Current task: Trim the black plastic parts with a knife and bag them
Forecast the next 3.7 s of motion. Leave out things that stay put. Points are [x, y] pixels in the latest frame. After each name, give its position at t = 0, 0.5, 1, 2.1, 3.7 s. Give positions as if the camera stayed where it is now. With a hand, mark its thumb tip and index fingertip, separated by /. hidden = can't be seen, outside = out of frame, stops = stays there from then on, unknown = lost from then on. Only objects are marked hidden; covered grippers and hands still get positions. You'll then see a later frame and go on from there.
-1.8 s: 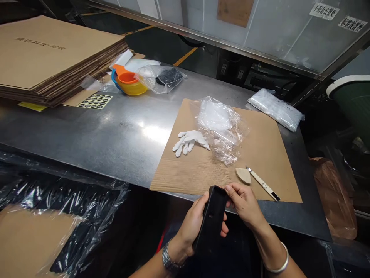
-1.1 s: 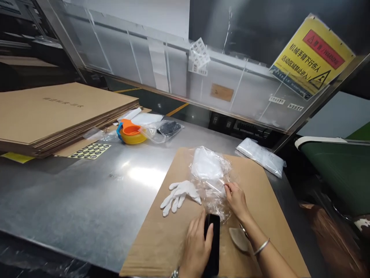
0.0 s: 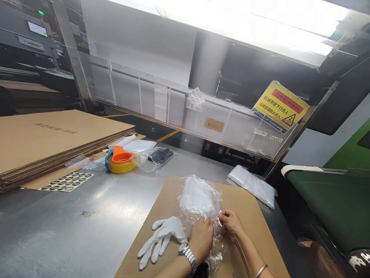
black plastic shell: [202, 271] [202, 271] [202, 271] [202, 271] outside
small clear plastic bag: [215, 226] [225, 216] [223, 239] outside outside
left hand: [209, 233]/[213, 227] [210, 231]/[212, 233] [207, 226]/[216, 226] outside outside
right hand: [217, 212]/[216, 211] [238, 200]/[236, 207] [217, 262]/[212, 242] outside outside

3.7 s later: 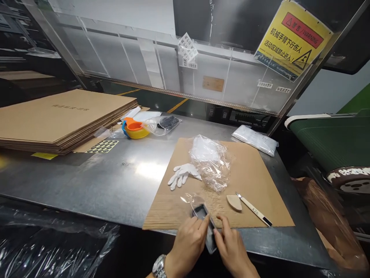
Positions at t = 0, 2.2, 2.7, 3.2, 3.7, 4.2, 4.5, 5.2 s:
black plastic shell: hidden outside [355, 134] [225, 200] [203, 224] [204, 252] [205, 256] [206, 244]
beige wedge-shaped block: [234, 202] [234, 202] [234, 202] [234, 202] [229, 205] [212, 234] [215, 235] [224, 234]
right hand: [217, 228]/[215, 217] outside [360, 138]/[361, 133] [238, 217]/[232, 196] [229, 207]/[228, 201] [211, 256]/[199, 231] [213, 258]/[200, 236] [228, 241]/[218, 219]

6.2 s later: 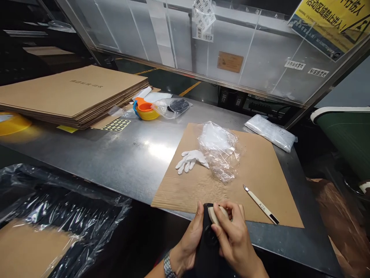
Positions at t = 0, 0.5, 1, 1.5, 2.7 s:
black plastic shell: [209, 236] [209, 240] [203, 221] [205, 225] [215, 243]
beige wedge-shaped block: [216, 215] [218, 214] [206, 256] [236, 194] [239, 192]
left hand: [206, 203]/[228, 211] [200, 201]/[219, 200] [198, 192]/[210, 193] [212, 207]/[213, 202] [219, 236]/[219, 217]
right hand: [218, 225]/[212, 205] [218, 223]/[212, 204] [207, 265]/[199, 247] [236, 198]/[235, 187] [226, 228]/[224, 228]

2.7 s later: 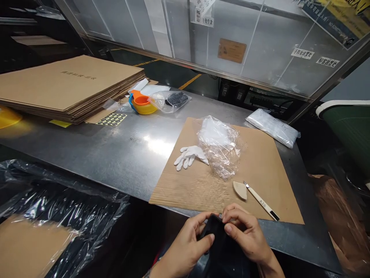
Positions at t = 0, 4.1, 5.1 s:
black plastic shell: [214, 243] [176, 212] [183, 212]
cream utility knife: [261, 201] [199, 262] [223, 256]
left hand: [218, 236]/[219, 216] [158, 204]/[163, 185] [170, 195]/[180, 181]
right hand: [226, 227]/[223, 227] [207, 254]/[200, 241] [209, 252]/[208, 234]

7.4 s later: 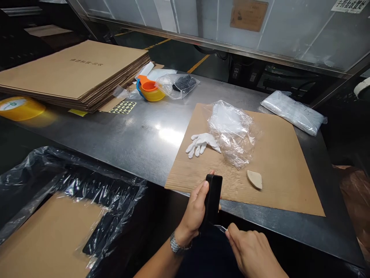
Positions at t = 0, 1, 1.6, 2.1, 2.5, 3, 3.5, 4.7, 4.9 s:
black plastic shell: [211, 204] [213, 204] [220, 211] [223, 231] [220, 217] [225, 223] [223, 224] [212, 204] [211, 203]
cream utility knife: [246, 246] [280, 193] stops
left hand: [208, 181]/[211, 172] [211, 181]/[226, 195] [220, 191]/[231, 200] [222, 197]/[238, 225] [216, 190]/[232, 211] [222, 196]/[239, 217] [221, 195]/[239, 217] [202, 186]/[218, 186] [200, 185]/[214, 182]
right hand: [228, 233]/[233, 245] [270, 185]/[272, 179] [208, 236]/[208, 225] [229, 200]/[224, 200] [230, 227]/[232, 199] [237, 201]/[236, 193] [238, 196]/[232, 194] [239, 210]/[232, 211] [233, 215]/[227, 214]

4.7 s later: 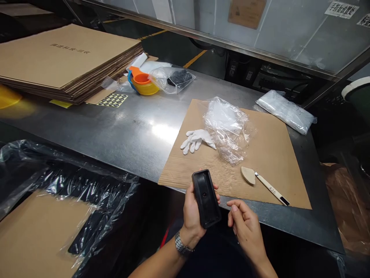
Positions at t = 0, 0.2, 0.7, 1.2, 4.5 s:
right hand: [233, 204]/[226, 206] [227, 209]/[220, 209] [221, 211]/[216, 212] [219, 211]/[216, 212] [281, 166]/[273, 164]

